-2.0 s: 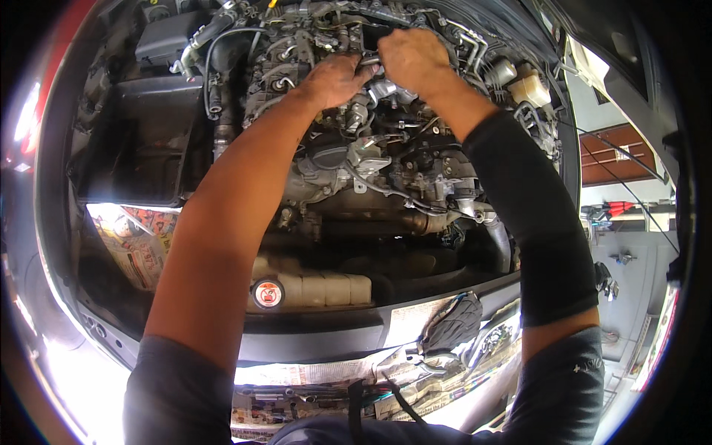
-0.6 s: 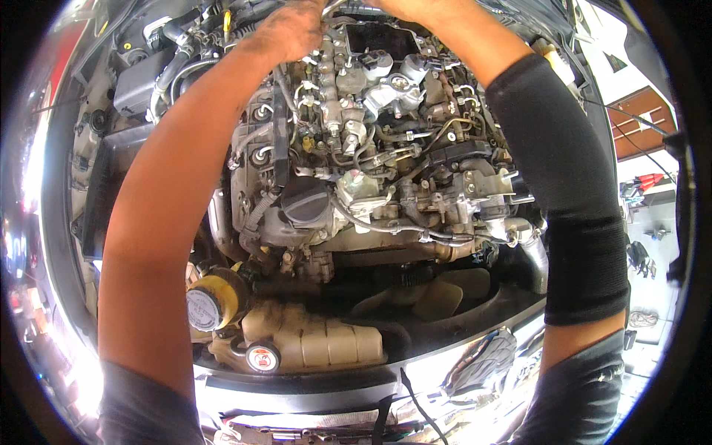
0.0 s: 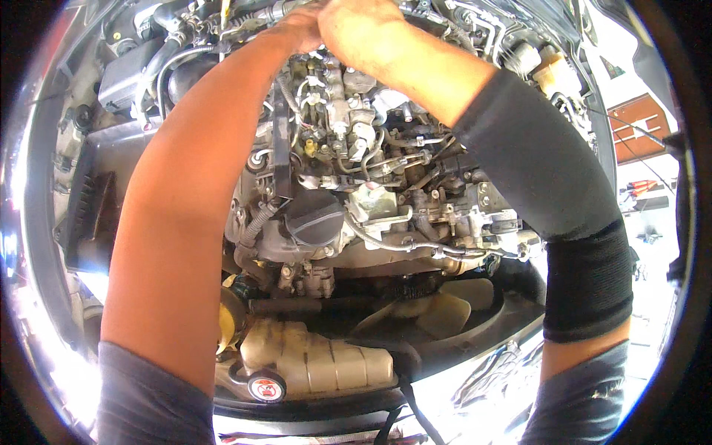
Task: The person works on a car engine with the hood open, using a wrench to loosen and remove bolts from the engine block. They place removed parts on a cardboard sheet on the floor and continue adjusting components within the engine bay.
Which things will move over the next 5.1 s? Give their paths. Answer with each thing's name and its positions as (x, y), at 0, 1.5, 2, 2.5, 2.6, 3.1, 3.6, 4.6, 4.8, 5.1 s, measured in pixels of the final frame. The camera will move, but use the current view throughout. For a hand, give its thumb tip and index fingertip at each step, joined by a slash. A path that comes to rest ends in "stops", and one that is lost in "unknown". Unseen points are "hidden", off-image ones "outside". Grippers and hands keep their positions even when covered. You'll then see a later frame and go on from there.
metal socket wrench: hidden hidden (335, 13) (333, 11) (351, 34) (488, 342) hidden hidden hidden hidden
left hand: (323, 38)/(325, 23) (335, 27)/(326, 16) (343, 29)/(326, 12) (335, 24)/(323, 20) (339, 18)/(327, 18) (344, 32)/(330, 25) stops
right hand: (342, 29)/(344, 26) (337, 11)/(339, 6) (349, 19)/(351, 15) (348, 15)/(355, 8) (358, 8)/(367, 5) (501, 339)/(491, 316) (428, 434)/(421, 425) (347, 106)/(355, 95) stops

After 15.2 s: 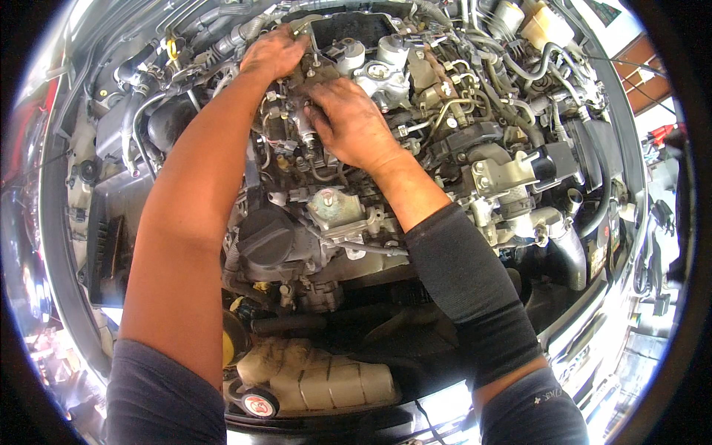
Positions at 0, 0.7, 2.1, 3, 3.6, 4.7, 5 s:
left hand: (307, 36)/(285, 29) (301, 38)/(287, 29) (303, 32)/(284, 32) (585, 331)/(597, 311) (448, 300)/(449, 243) (329, 378)/(304, 340) (328, 368)/(304, 334)
right hand: (308, 114)/(305, 89) (308, 109)/(309, 80) (309, 108)/(315, 84) (264, 110)/(269, 97) (271, 100)/(270, 90) (495, 215)/(494, 185) (593, 325)/(598, 316)

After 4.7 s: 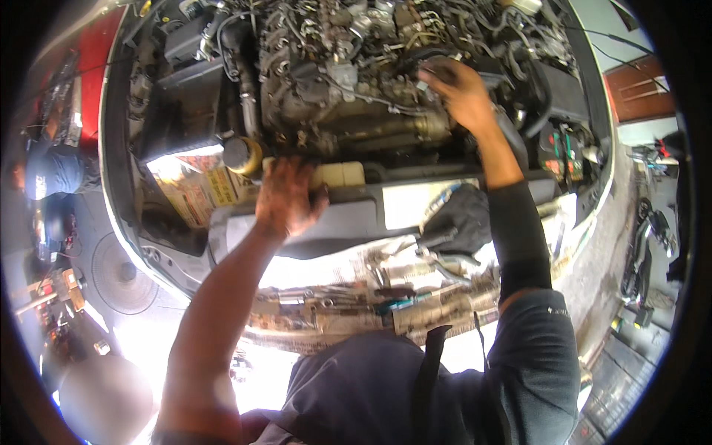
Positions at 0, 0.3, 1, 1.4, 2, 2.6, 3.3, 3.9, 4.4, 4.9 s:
dark-handled screwdriver: (376, 293) (376, 293) (368, 310) (374, 108) (363, 38) (367, 39) (367, 46) (374, 52) (367, 47) (362, 117)
right hand: (425, 78)/(429, 68) (546, 221)/(552, 217) (388, 293)/(385, 281) (412, 134)/(419, 113) (370, 39)/(373, 30) (373, 46)/(376, 37) (371, 53)/(373, 42) (371, 60)/(383, 48) (367, 58)/(378, 48) (398, 131)/(404, 118)

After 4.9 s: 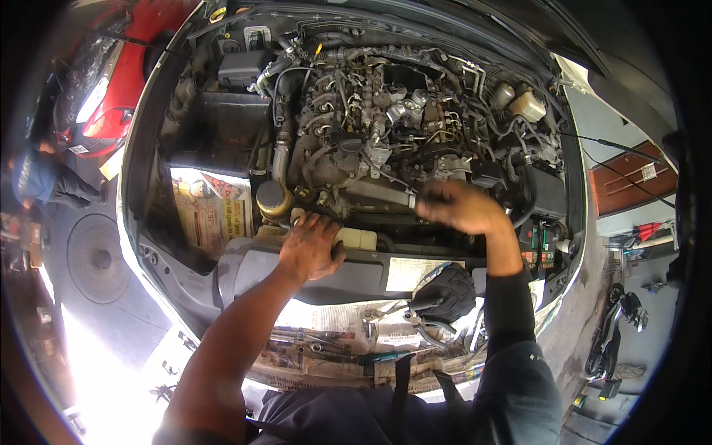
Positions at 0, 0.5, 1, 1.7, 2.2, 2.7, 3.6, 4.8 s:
dark-handled screwdriver: (392, 196) (342, 332) stops
left hand: (339, 254)/(337, 226) (340, 249)/(335, 224) (342, 253)/(338, 228) (344, 255)/(341, 228) (345, 255)/(340, 229) (345, 255)/(341, 228) (344, 255)/(339, 229) (343, 223)/(345, 199)
right hand: (416, 213)/(420, 203) (359, 321)/(356, 305) (368, 124)/(381, 108) (367, 128)/(377, 105) (367, 130)/(379, 109) (376, 110)/(386, 113) (373, 99)/(387, 99) (369, 111)/(377, 117)

